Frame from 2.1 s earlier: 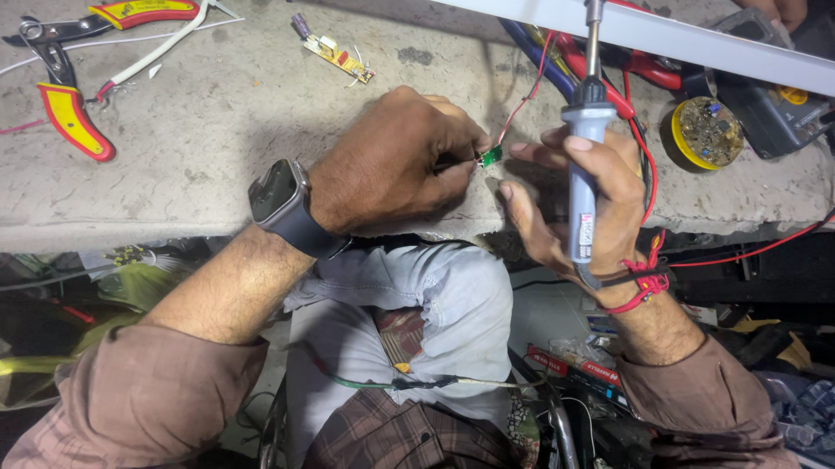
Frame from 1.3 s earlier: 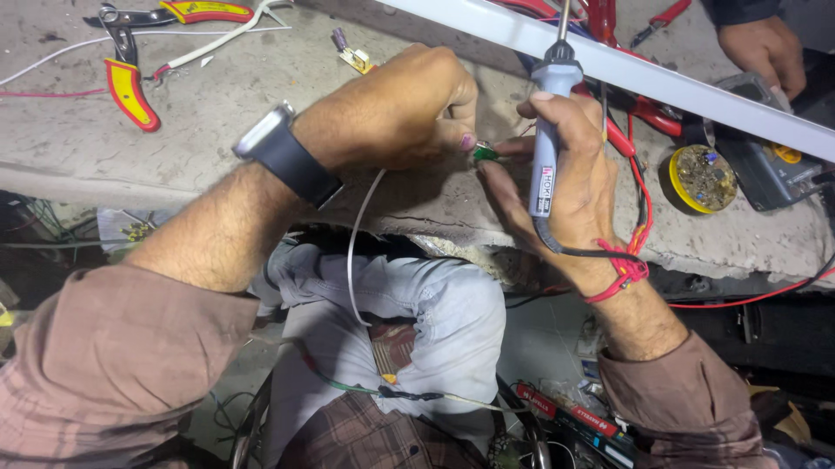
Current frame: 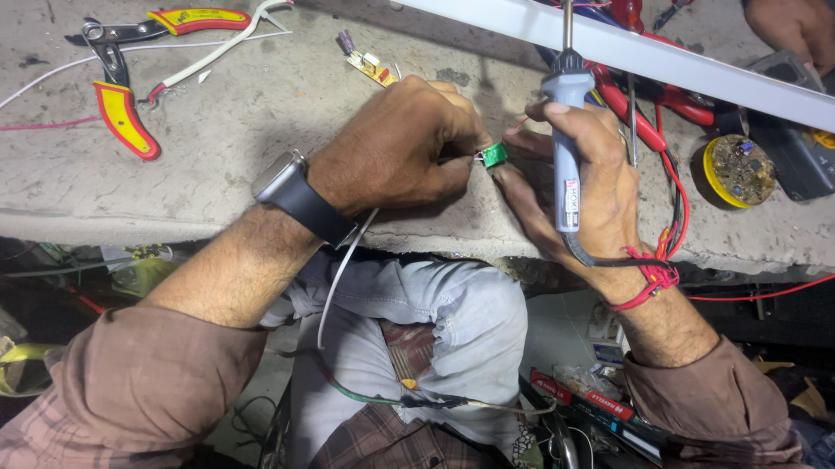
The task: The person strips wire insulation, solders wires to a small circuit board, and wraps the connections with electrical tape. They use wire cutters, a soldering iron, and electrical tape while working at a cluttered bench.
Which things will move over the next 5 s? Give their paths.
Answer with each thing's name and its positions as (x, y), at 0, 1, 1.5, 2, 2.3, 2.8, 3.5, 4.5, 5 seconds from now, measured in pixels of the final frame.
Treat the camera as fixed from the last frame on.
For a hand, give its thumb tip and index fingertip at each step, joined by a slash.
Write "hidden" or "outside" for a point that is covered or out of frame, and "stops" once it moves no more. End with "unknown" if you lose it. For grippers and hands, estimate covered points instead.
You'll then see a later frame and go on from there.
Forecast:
grey-blue soldering iron: (568, 111) (657, 287) (659, 252) (640, 240) (635, 238) (628, 258) (679, 267) (708, 286) outside
left hand: (464, 164)/(473, 148) (474, 168)/(470, 157) (472, 162)/(462, 159) (470, 169)/(458, 156) (466, 164)/(458, 156) (465, 163)/(467, 154) (466, 163)/(469, 153) (468, 169)/(461, 156) (459, 183)/(465, 171)
right hand: (503, 171)/(561, 110) (617, 306)/(663, 277) (689, 267)/(694, 248) (671, 251)/(672, 233) (663, 250)/(665, 234) (634, 254)/(665, 237) (695, 280)/(725, 264) (755, 307)/(755, 281) outside

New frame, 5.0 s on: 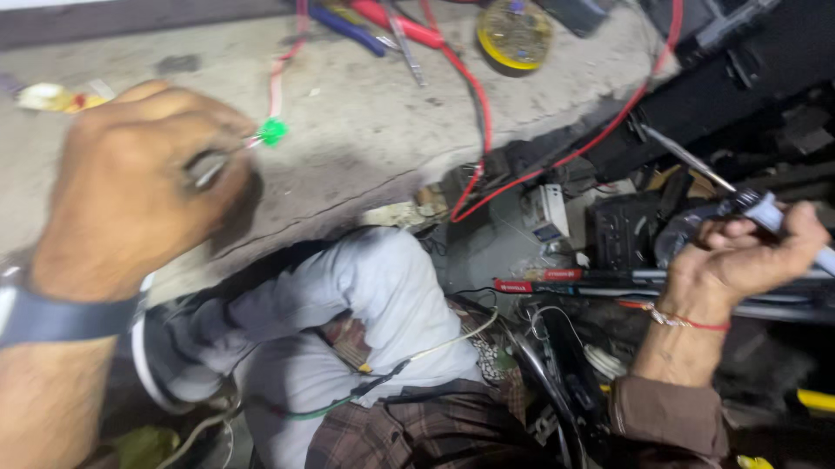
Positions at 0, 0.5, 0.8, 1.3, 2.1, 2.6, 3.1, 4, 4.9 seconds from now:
grey-blue soldering iron: (759, 208) (656, 156) (598, 144) (598, 144) (598, 144) (598, 144) (598, 144) (598, 144) (725, 213)
small green circuit board: (271, 132) (269, 131) (264, 124) (264, 124) (250, 109) (262, 108) stops
short white cable: (140, 332) (149, 317) (152, 255) (152, 255) (108, 256) (133, 259) (187, 254) (206, 239) (206, 239)
left hand: (235, 166)/(231, 152) (244, 157)/(232, 142) (111, 79)/(115, 96) (171, 359)/(81, 364) (64, 390)/(35, 392) outside (288, 63)/(290, 39) (109, 116)/outside (61, 193)/(13, 174)
right hand: (803, 215)/(770, 223) (684, 147)/(672, 166) (575, 157)/(562, 169) (456, 157)/(473, 151) (317, 242)/(316, 225) (320, 75)/(329, 84) (309, 61)/(311, 72) (621, 166)/(582, 180) (756, 229)/(727, 234)

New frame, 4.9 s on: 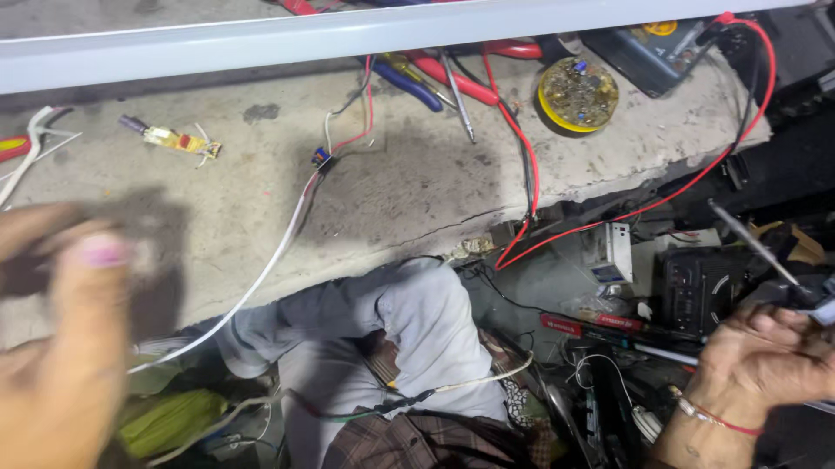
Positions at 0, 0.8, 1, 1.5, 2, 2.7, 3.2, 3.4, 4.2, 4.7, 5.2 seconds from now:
grey-blue soldering iron: (812, 302) (662, 55) (698, 74) (566, 75) (551, 72) (539, 83) (538, 93) (526, 93) (497, 122) (720, 90) (482, 67)
short white cable: (254, 287) (284, 263) (282, 262) (372, 238) (382, 239) (383, 240) (386, 240) (387, 240) (387, 239) (381, 238) (380, 241)
round yellow flux tin: (577, 95) (575, 93) (578, 91) (485, 102) (474, 103) (467, 110) (473, 105) (467, 106) (456, 118) (587, 125) (587, 125)
left hand: (143, 254)/(114, 235) (376, 144)/(369, 136) (395, 130)/(377, 120) (410, 112)/(422, 85) (417, 103)/(413, 92) (416, 105)/(415, 87) (394, 117)/(411, 94) (400, 113)/(411, 96) (398, 106)/(410, 91) (388, 114)/(395, 110) (383, 120)/(383, 120)
right hand: outside/(811, 327) (545, 122)/(635, 65) (532, 127)/(649, 72) (464, 142)/(514, 106) (456, 141)/(500, 107) (453, 149)/(487, 120) (470, 148)/(485, 132) (470, 150)/(473, 136) (470, 172)/(452, 162) (585, 146)/(689, 99) (447, 110)/(453, 85)

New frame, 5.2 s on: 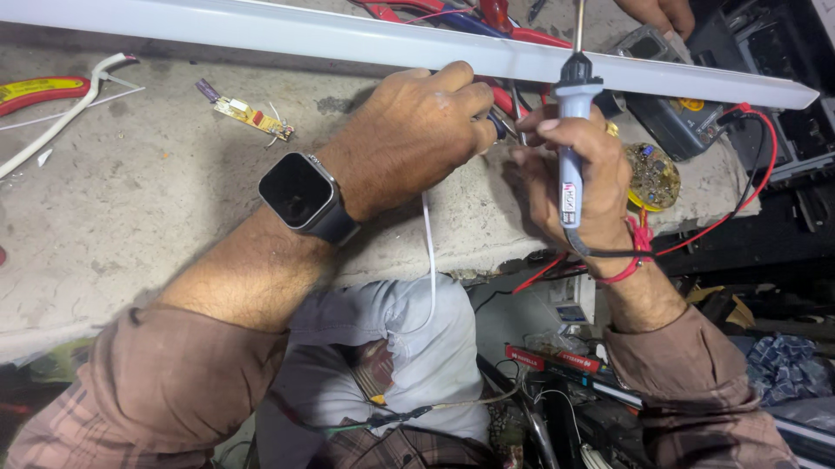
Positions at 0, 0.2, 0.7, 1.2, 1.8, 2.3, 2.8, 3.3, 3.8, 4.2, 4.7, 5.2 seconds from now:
grey-blue soldering iron: (574, 111) (558, 106) (556, 102) (589, 118) (759, 126) (679, 117) (667, 118) (657, 139) (659, 140) (694, 135) (674, 217) (583, 262)
left hand: (466, 140)/(464, 139) (469, 137)/(468, 136) (479, 137)/(478, 132) (472, 135)/(470, 135) (465, 144)/(449, 149) (468, 147)/(451, 149) (467, 148)/(451, 148) (466, 153)/(451, 151) (467, 151)/(451, 150) (468, 148)/(451, 150) (474, 146)/(472, 139) (472, 145)/(477, 132)
right hand: (527, 142)/(558, 122) (509, 148)/(548, 120) (518, 149)/(556, 118) (524, 168)/(583, 134) (830, 133)/(765, 143) (724, 99)/(690, 133) (710, 99)/(685, 134) (710, 122)/(695, 141) (708, 122)/(694, 145) (748, 125)/(723, 143) (695, 223)/(698, 211) (562, 264)/(609, 255)

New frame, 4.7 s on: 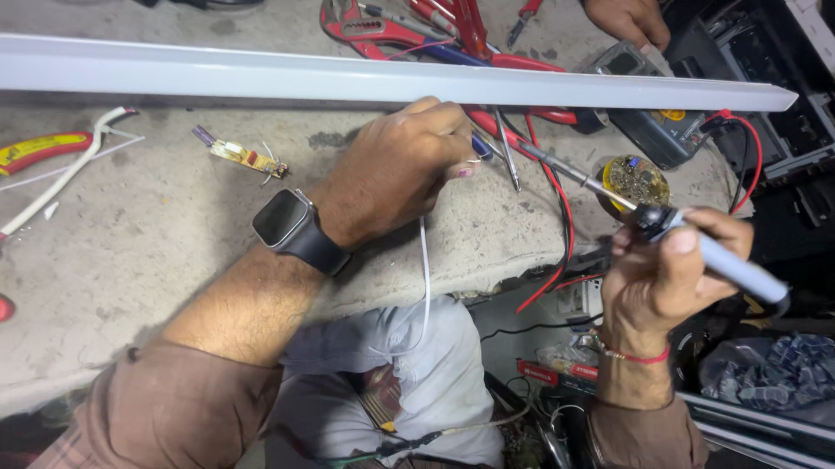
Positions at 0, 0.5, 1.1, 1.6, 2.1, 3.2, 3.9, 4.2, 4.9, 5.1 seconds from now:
grey-blue soldering iron: (665, 228) (579, 277) (579, 269) (578, 269) (632, 279) (714, 228) (606, 205) (608, 207) (606, 277) (599, 281)
round yellow flux tin: (633, 186) (633, 186) (633, 186) (633, 186) (633, 186) (592, 184) (507, 181) (510, 179) (608, 185) (608, 185)
left hand: (463, 172)/(461, 164) (461, 171)/(465, 158) (473, 167)/(463, 156) (470, 163)/(463, 156) (465, 163)/(462, 158) (487, 161)/(471, 149) (470, 158)/(474, 140) (470, 158)/(474, 141) (476, 159)/(462, 148) (476, 157)/(464, 147)
right hand: (686, 233)/(688, 220) (558, 280)/(604, 270) (562, 270)/(603, 254) (563, 268)/(603, 253) (626, 291)/(681, 275) (554, 215)/(686, 222) (492, 220)/(564, 227) (501, 223)/(582, 217) (606, 315)/(654, 278) (604, 312)/(632, 279)

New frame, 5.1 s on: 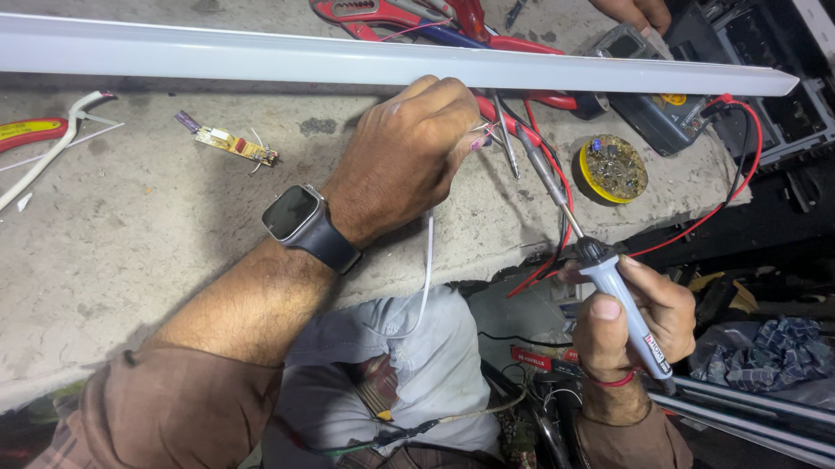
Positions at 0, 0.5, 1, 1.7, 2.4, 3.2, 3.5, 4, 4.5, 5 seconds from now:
grey-blue soldering iron: (600, 267) (583, 257) (575, 257) (579, 256) (580, 255) (618, 257) (589, 263) (588, 265) outside (658, 249)
left hand: (476, 141)/(464, 131) (475, 141)/(464, 133) (475, 141)/(463, 132) (479, 141)/(464, 134) (475, 140)/(464, 134) (472, 145)/(463, 135) (473, 146)/(465, 135) (474, 145)/(470, 134) (454, 160)/(456, 153) (475, 151)/(468, 147)
right hand: (606, 297)/(633, 264) (590, 284)/(617, 249) (583, 282)/(607, 252) (589, 280)/(615, 246) (596, 275)/(611, 243) (639, 282)/(650, 248) (606, 285)/(622, 252) (600, 286)/(622, 256) outside (684, 250)/(652, 256)

